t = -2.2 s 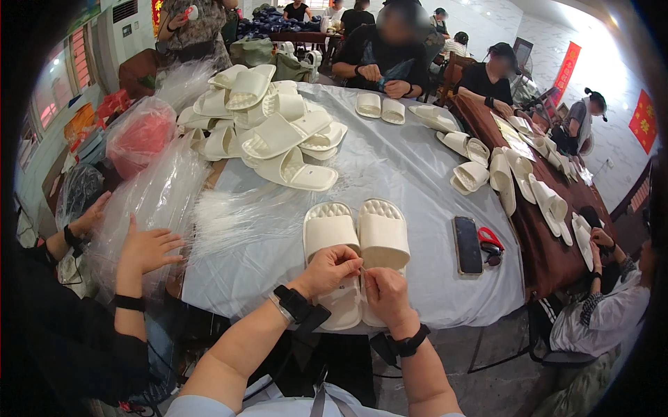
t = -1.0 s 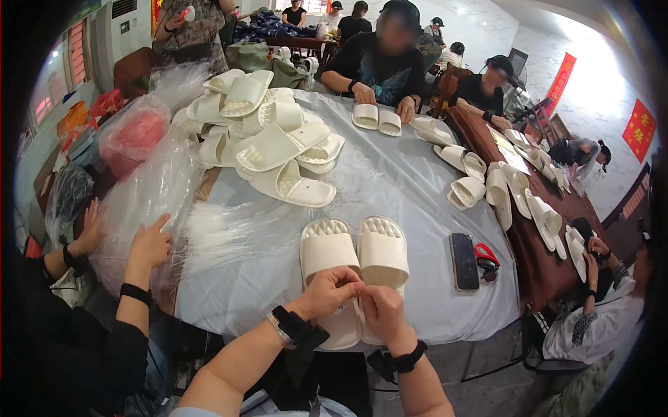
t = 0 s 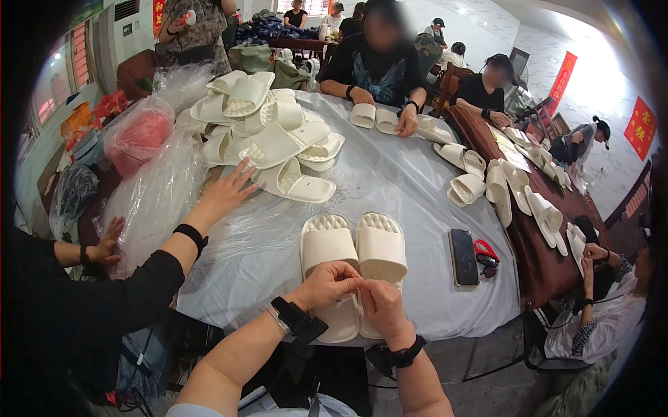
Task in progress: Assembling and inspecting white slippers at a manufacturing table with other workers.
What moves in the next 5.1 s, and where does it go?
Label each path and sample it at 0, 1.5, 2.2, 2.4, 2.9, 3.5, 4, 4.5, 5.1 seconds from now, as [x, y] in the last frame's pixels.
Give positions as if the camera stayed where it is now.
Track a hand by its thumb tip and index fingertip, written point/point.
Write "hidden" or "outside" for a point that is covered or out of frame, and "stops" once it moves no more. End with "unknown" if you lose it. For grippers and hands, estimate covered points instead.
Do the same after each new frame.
white slipper, left foot: [329, 273] [329, 273] [329, 273] [329, 273] [329, 273] [324, 255] [300, 190] [275, 153] [214, 159]
white slipper, right foot: [381, 271] [381, 271] [381, 271] [381, 271] [381, 271] [370, 278] [316, 199] [254, 115] [246, 155]
left hand: [360, 282]/[359, 281] [361, 277]/[361, 279] [358, 275]/[360, 276] [361, 276]/[361, 278] [362, 283]/[357, 280] [367, 279]/[355, 261] [327, 192]/[327, 179] [261, 92]/[278, 94] [248, 151]/[251, 148]
right hand: [362, 289]/[362, 285] [364, 286]/[364, 284] [363, 288]/[364, 287] [362, 286]/[363, 285] [398, 280]/[403, 269] [393, 289]/[402, 273] [388, 293]/[394, 288] [401, 296]/[407, 290] [471, 209]/[478, 205]

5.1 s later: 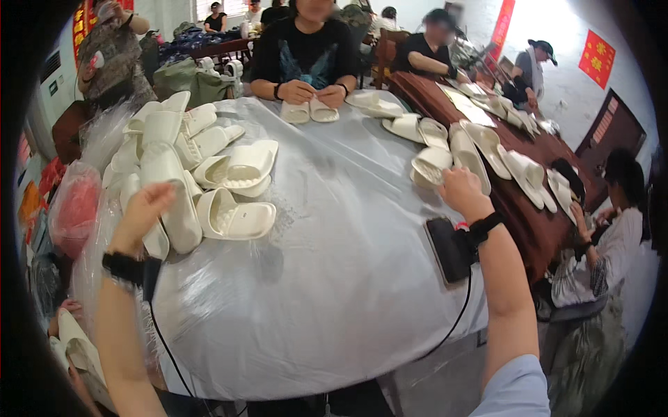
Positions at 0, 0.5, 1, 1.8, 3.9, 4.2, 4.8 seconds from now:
white slipper, left foot: [432, 165] [434, 165] [441, 183] [300, 329] [296, 342] stops
thin clear plastic tie: hidden hidden hidden hidden hidden [234, 274] [335, 350]
left hand: [165, 202]/[169, 194] [262, 336]/[265, 310] [284, 353]/[284, 321] [267, 332]/[266, 326] [242, 286]/[238, 269] [230, 280]/[230, 277] [329, 366]/[326, 362]
right hand: [439, 188]/[447, 181] [446, 167]/[449, 163] [465, 202]/[465, 177] [389, 244]/[384, 237] [349, 350]/[333, 331] [344, 345]/[340, 325] [342, 354]/[329, 343]

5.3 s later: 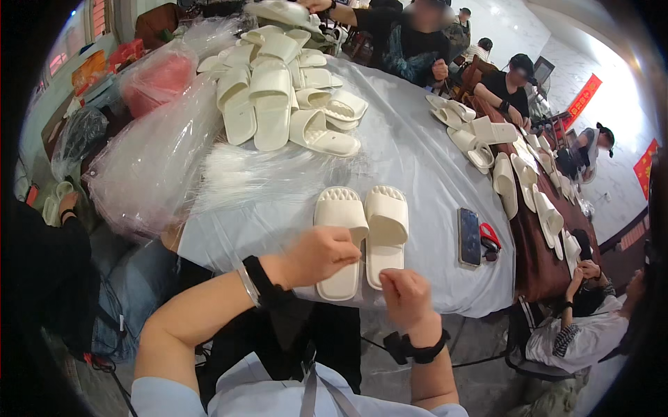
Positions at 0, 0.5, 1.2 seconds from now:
white slipper, left foot: [339, 242] [339, 242] [352, 267]
thin clear plastic tie: [371, 266] [369, 265] [358, 236]
left hand: [353, 262]/[354, 258] [360, 267]/[357, 266] [339, 220]/[343, 211]
right hand: [384, 279]/[386, 275] [374, 277]/[376, 273] [369, 268]/[374, 273]

